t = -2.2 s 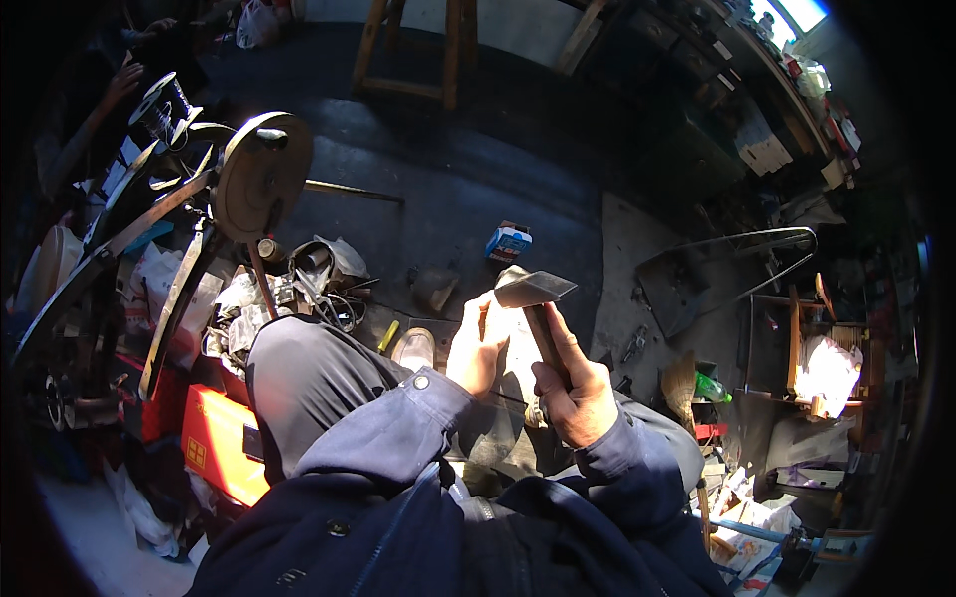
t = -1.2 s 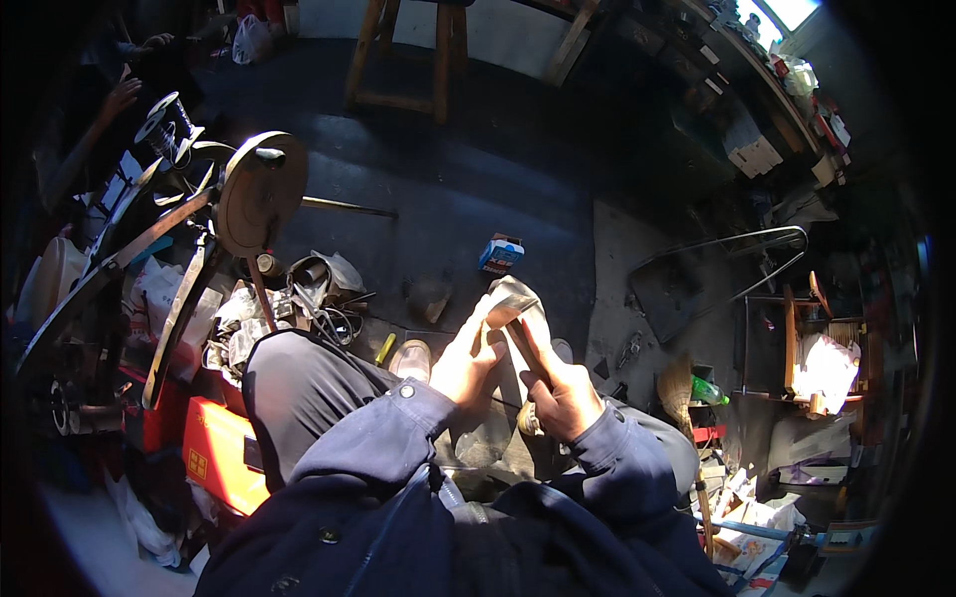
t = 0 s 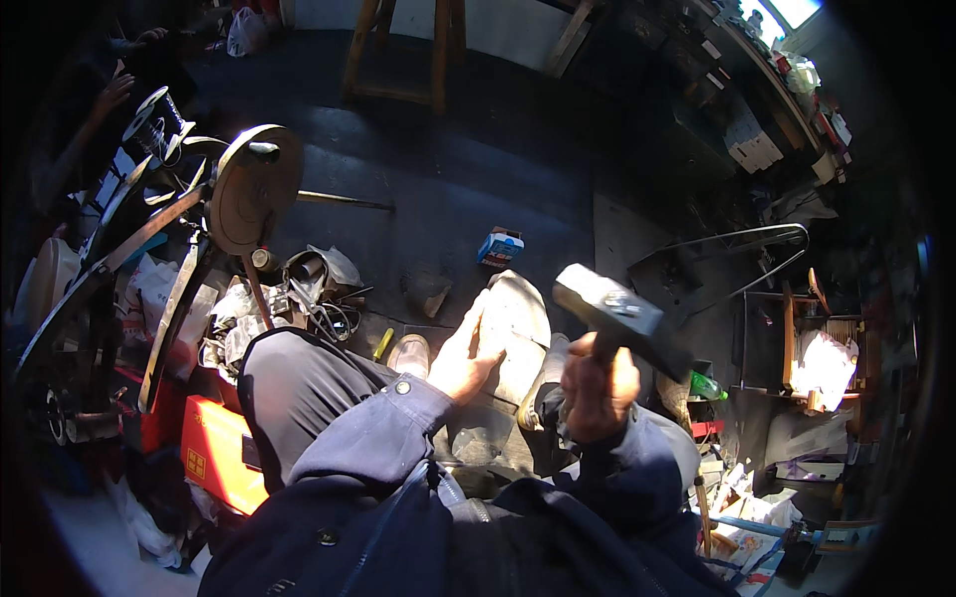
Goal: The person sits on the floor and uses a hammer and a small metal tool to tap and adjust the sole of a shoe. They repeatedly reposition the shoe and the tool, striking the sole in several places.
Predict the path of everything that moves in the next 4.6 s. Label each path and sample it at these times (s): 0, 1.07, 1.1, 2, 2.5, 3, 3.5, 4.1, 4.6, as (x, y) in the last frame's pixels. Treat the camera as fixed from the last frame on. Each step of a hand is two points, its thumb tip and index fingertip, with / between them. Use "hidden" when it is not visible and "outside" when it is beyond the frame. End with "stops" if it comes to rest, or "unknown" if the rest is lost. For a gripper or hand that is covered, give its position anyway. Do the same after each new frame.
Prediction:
wooden-handled hammer: (609, 337) (591, 354) (592, 353) (708, 344) (584, 355) (558, 344) (568, 335) (567, 329) (552, 333)
shoe with pale sole: (505, 363) (510, 368) (512, 367) (518, 365) (518, 361) (511, 370) (520, 375) (516, 372) (498, 370)
left hand: (499, 345)/(490, 295) (511, 349)/(495, 303) (513, 349)/(498, 302) (520, 353)/(507, 305) (518, 348)/(499, 299) (420, 313)/(420, 310) (402, 296)/(399, 299) (398, 295)/(397, 296) (407, 242)/(403, 241)
right hand: (573, 350)/(564, 318) (575, 367)/(572, 374) (578, 367)/(574, 372) (639, 339)/(625, 319) (564, 353)/(566, 362) (536, 361)/(536, 346) (544, 375)/(545, 361) (541, 369)/(540, 360) (513, 362)/(518, 352)

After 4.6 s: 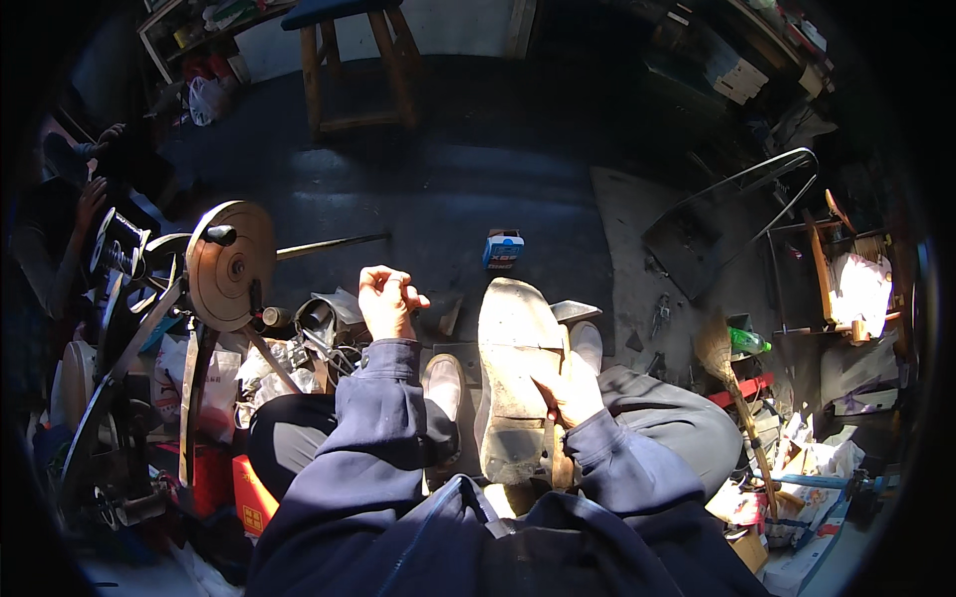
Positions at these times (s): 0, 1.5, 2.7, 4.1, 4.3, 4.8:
wooden-handled hammer: (566, 331) (548, 345) (563, 369) (543, 349) stops
shoe with pale sole: (518, 381) (504, 384) (516, 400) (528, 392) stops
small metal nail: hidden (499, 347) (518, 353) hidden hidden hidden
left hand: (398, 273)/(393, 273) (491, 358)/(491, 345) (515, 362)/(512, 353) (521, 353)/(495, 305) stops
right hand: (530, 371)/(536, 357) (512, 363)/(520, 348) (577, 410)/(574, 351) (559, 389)/(552, 327) stops

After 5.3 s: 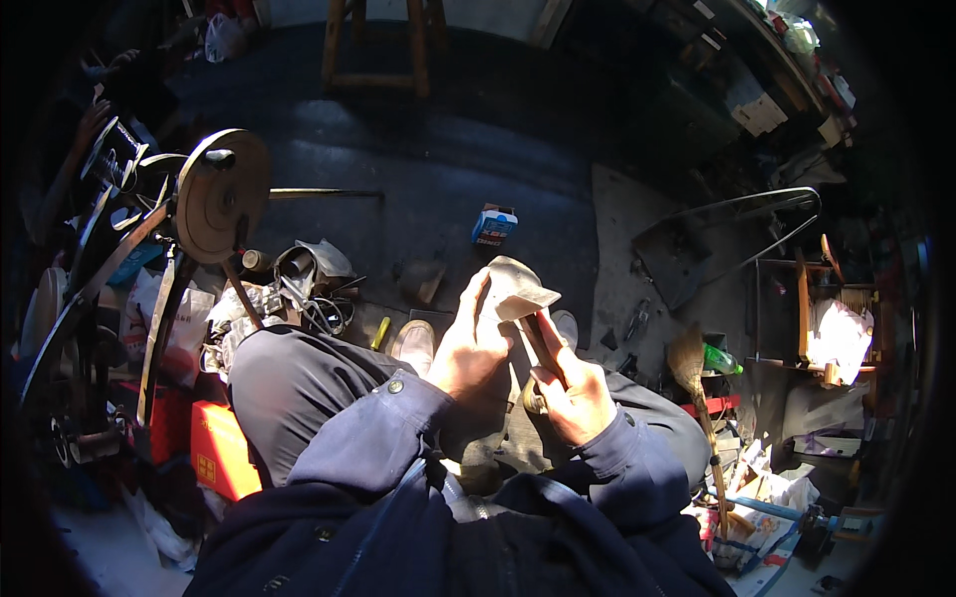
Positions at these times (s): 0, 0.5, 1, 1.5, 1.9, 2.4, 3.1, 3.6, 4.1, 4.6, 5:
wooden-handled hammer: (532, 331) (550, 332) (567, 285) (707, 225) (578, 326) (572, 322) (576, 329) (566, 332) (542, 318) (530, 317) (535, 322)
shoe with pale sole: (503, 373) (504, 368) (502, 365) (505, 364) (507, 358) (509, 346) (522, 358) (506, 357) (482, 348) (469, 349) (482, 353)
small metal nail: hidden hidden hidden hidden hidden hidden hidden hidden (439, 316) (474, 317) (499, 318)
left hand: (502, 339)/(494, 277) (501, 338)/(499, 284) (507, 341)/(483, 269) (511, 337)/(505, 285) (512, 339)/(488, 270) (451, 290)/(456, 284) (399, 277)/(394, 276) (377, 249)/(379, 250) (416, 287)/(416, 266) (468, 323)/(470, 315) (490, 328)/(493, 314)
right hand: (541, 375)/(542, 314) (538, 371)/(552, 310) (585, 325)/(571, 306) (667, 298)/(659, 311) (559, 347)/(570, 346) (544, 335)/(553, 337) (551, 354)/(558, 335) (532, 351)/(545, 345) (502, 331)/(525, 321) (492, 326)/(510, 323) (500, 333)/(514, 336)

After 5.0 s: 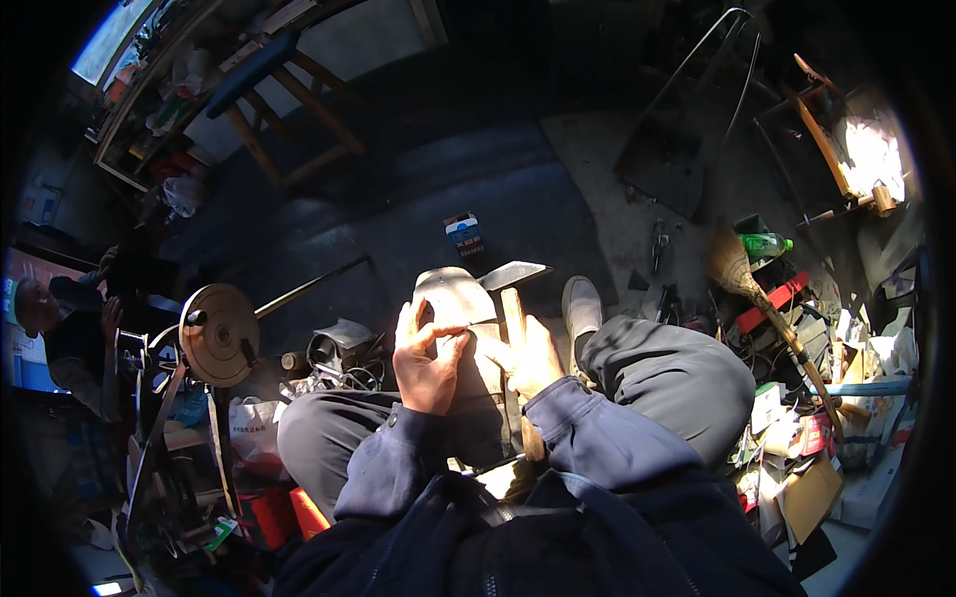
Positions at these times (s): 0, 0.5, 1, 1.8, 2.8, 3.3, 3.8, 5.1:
wooden-handled hammer: (514, 313) (517, 315) (512, 296) (529, 297) (524, 325) (529, 329) (517, 336) (514, 330)
left hand: (465, 341)/(461, 327) (464, 342)/(461, 327) (466, 341)/(461, 327) (472, 332)/(465, 323) (473, 330)/(468, 321) (470, 329)/(429, 288) (475, 332)/(430, 283) (473, 332)/(435, 283)
right hand: (481, 339)/(502, 335) (481, 341)/(502, 335) (471, 327)/(499, 305) (504, 324)/(518, 308) (538, 366)/(520, 312) (541, 369)/(539, 348) (532, 371)/(516, 317) (535, 372)/(509, 311)

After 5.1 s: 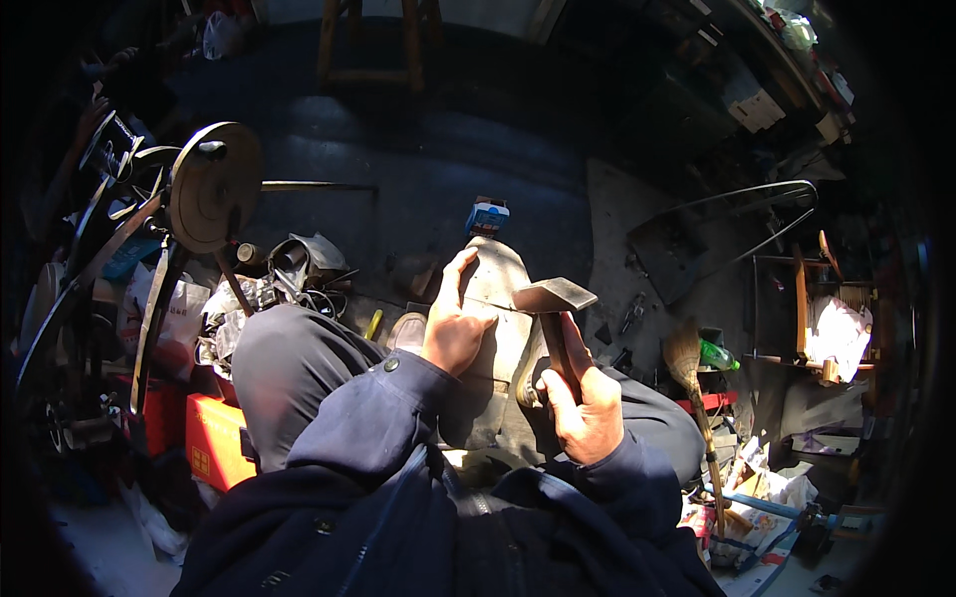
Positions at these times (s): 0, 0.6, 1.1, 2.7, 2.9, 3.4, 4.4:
wooden-handled hammer: (554, 331) (538, 337) (560, 330) (690, 333) (577, 292) (567, 322) (534, 325)
left hand: (492, 313)/(476, 251) (487, 314)/(476, 249) (485, 313)/(475, 250) (480, 297)/(487, 268) (486, 299)/(492, 266) (485, 299)/(486, 270) (490, 315)/(460, 250)
right hand: (552, 375)/(562, 314) (539, 377)/(547, 320) (550, 373)/(566, 314) (627, 317)/(620, 301) (582, 324)/(584, 311) (565, 350)/(567, 342) (530, 355)/(539, 345)

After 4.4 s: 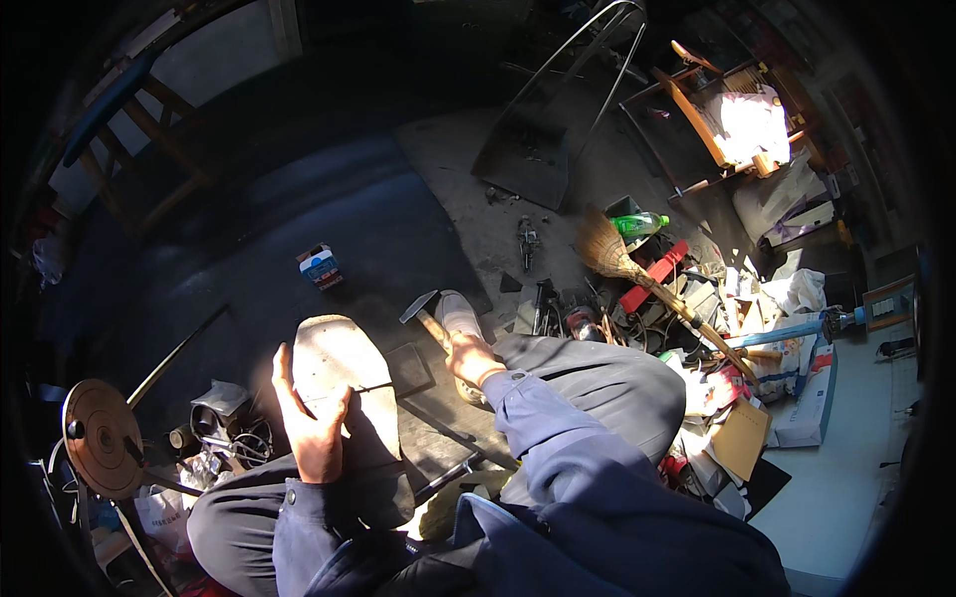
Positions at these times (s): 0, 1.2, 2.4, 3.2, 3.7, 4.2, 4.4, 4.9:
wooden-handled hammer: (435, 327) (455, 333) stops
shoe with pale sole: (356, 418) (333, 411) (330, 424) (361, 414) (373, 404) (388, 404) stops
metal pincers: (544, 306) (544, 306) (533, 318) (598, 269) (544, 276) (382, 321) (379, 328) (393, 316)
left hand: (346, 391)/(288, 345) (305, 377)/(284, 350) (299, 400)/(277, 373) (335, 389)/(291, 361) (342, 367)/(305, 344) (356, 365)/(314, 343) (361, 366)/(314, 343) (367, 366)/(319, 343)
right hand: (449, 356)/(453, 339) (606, 283)/(598, 281) (537, 332)/(553, 310) (585, 277)/(587, 276) (599, 209)/(542, 271) (395, 269)/(358, 290) (373, 288)/(354, 308) (405, 254)/(387, 289)

